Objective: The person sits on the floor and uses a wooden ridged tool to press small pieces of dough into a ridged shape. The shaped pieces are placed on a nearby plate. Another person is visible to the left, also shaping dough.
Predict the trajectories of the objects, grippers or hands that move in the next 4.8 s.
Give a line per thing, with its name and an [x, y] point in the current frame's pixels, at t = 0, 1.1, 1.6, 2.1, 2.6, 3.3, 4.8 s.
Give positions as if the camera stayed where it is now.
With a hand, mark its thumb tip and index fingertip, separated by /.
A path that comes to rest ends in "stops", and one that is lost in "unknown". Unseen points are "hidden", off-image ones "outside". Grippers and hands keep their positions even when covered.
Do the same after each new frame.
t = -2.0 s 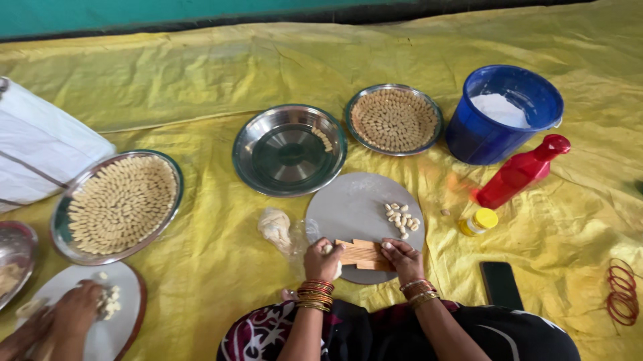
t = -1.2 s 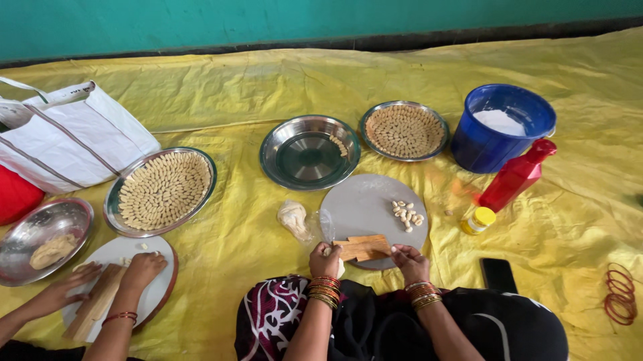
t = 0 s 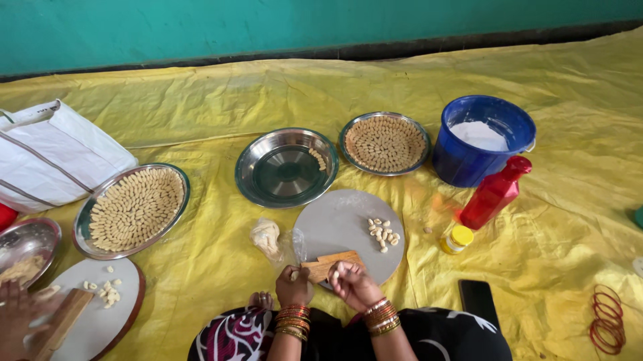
ridged wooden paddle: [330, 270] [315, 260] [312, 259] [314, 253] [310, 253] [304, 250] [310, 257]
small lump of dough: [295, 276] [303, 288] [301, 287] [300, 283] [300, 282] [301, 281] [298, 287]
tiny dough piece: hidden hidden hidden [357, 254] [347, 257] [327, 260] [337, 260]
left hand: [307, 267]/[303, 274] [300, 263]/[299, 271] [298, 264]/[296, 269] [297, 260]/[296, 266] [296, 259]/[293, 266] [298, 258]/[294, 268] [294, 262]/[292, 271]
right hand: [341, 267]/[335, 275] [360, 268]/[358, 265] [361, 262]/[358, 261] [359, 251]/[358, 248] [348, 256]/[345, 253] [327, 259]/[329, 255] [349, 253]/[343, 254]

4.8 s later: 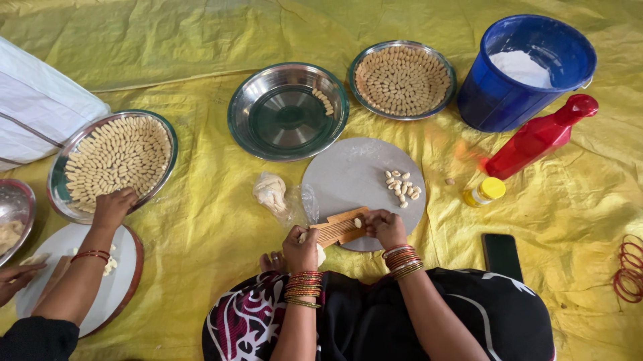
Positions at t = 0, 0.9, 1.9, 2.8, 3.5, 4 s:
ridged wooden paddle: [340, 230] [338, 227] [349, 217] stops
small lump of dough: [320, 255] [317, 252] [328, 244] [340, 250] stops
left hand: [314, 228]/[312, 239] [312, 227]/[308, 232] [317, 219]/[324, 214] [331, 217]/[346, 210] [349, 228]/[345, 209] [338, 231]/[337, 206]
right hand: [371, 215]/[364, 216] [362, 222]/[365, 220] [339, 246]/[332, 228] [347, 240]/[340, 228] [350, 229]/[344, 226] [375, 220]/[370, 213]

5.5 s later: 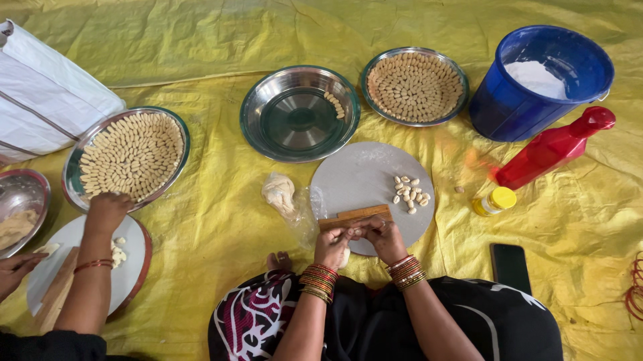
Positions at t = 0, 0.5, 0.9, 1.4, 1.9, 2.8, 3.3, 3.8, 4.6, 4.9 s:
small lump of dough: [345, 257] [344, 257] [343, 253] [341, 250] [330, 251] [326, 254] [331, 255] [339, 250] stops
tiny dough piece: hidden hidden hidden [379, 215] [387, 214] [386, 215] [385, 216] [362, 221] stops
left hand: [353, 229]/[356, 235] [353, 230]/[354, 236] [350, 229]/[350, 234] [342, 231]/[340, 225] [320, 224]/[323, 233] [320, 231]/[308, 230] [335, 227]/[333, 235] [345, 223]/[339, 234] stops
right hand: [358, 231]/[354, 225] [357, 235]/[353, 225] [356, 232]/[357, 225] [382, 216]/[381, 210] [387, 212]/[387, 207] [390, 217]/[384, 216] [388, 215]/[386, 213] [363, 221]/[362, 217] [362, 222]/[365, 217] [369, 224]/[369, 218]

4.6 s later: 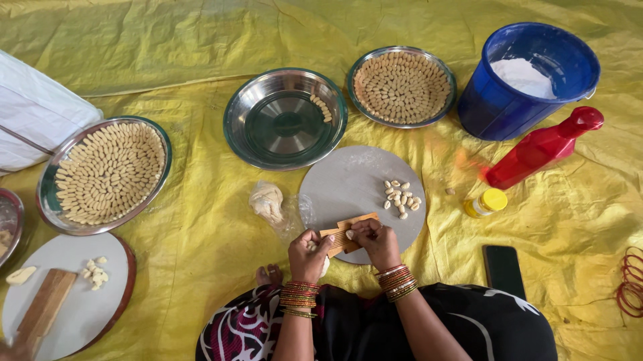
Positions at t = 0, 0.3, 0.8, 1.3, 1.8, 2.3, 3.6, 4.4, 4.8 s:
small lump of dough: [325, 266] [325, 267] [325, 269] [321, 267] [322, 266] [320, 265] [334, 255] [337, 252] [340, 259]
tiny dough piece: [350, 235] [352, 235] [356, 233] [353, 232] [355, 232] [356, 232] hidden hidden [369, 225]
left hand: [331, 236]/[323, 248] [331, 237]/[323, 249] [333, 239]/[322, 252] [328, 235]/[319, 249] [328, 237]/[319, 250] [325, 233]/[319, 247] [334, 228]/[338, 225] [347, 235]/[343, 227] [347, 247]/[340, 220]
right hand: [350, 235]/[353, 229] [358, 235]/[357, 228] [360, 234]/[362, 231] [362, 229]/[361, 227] [354, 233]/[356, 228] [358, 233]/[358, 229] [339, 256]/[334, 244] [350, 241]/[344, 236] [373, 229]/[372, 219]

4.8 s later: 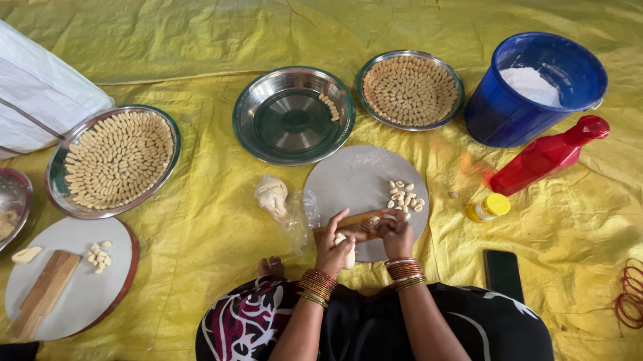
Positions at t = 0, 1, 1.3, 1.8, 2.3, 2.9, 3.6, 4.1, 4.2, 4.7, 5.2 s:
small lump of dough: [346, 251] [333, 254] [333, 255] [330, 254] [328, 253] [336, 254] [342, 255] [342, 256] [339, 255] [335, 257] [332, 260]
tiny dough piece: [375, 221] [388, 213] [388, 213] [386, 216] [386, 213] [364, 224] [373, 220] [379, 218] stops
left hand: [353, 240]/[347, 213] [331, 227]/[330, 236] [330, 226]/[330, 234] [326, 228]/[325, 234] [322, 229]/[318, 229] [338, 226]/[338, 238] [348, 232]/[348, 236] [345, 235]/[341, 226] [336, 231]/[337, 236] [329, 229]/[328, 235] [326, 237]/[313, 231]
right hand: [379, 225]/[378, 215] [391, 214]/[388, 210] [389, 214]/[387, 209] [395, 211]/[389, 208] [389, 212]/[385, 209] [366, 225]/[366, 218] [357, 233]/[352, 227] [381, 218]/[380, 214] [382, 218]/[380, 214] [384, 217]/[381, 215] [382, 219]/[384, 217]

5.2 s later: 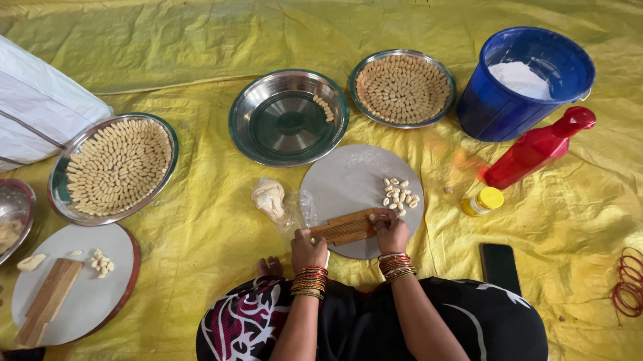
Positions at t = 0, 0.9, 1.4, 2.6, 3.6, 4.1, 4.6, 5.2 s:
small lump of dough: [327, 259] [332, 255] [334, 251] [326, 246] [323, 244] [322, 242] [323, 260] hidden
tiny dough piece: [372, 218] [370, 220] [357, 223] [365, 222] [376, 222] [377, 216] stops
left hand: [320, 236]/[307, 231] [334, 226]/[330, 236] [337, 225]/[334, 236] [335, 227]/[333, 234] [337, 229]/[333, 231] [335, 227]/[332, 234] [324, 234]/[314, 244] [324, 240]/[313, 247]
right hand: [374, 217]/[376, 214] [372, 220]/[370, 215] [358, 223]/[358, 220] [369, 222]/[370, 221] [383, 226]/[377, 221] [379, 219]/[376, 224] [384, 221]/[383, 218] [385, 219]/[385, 216]

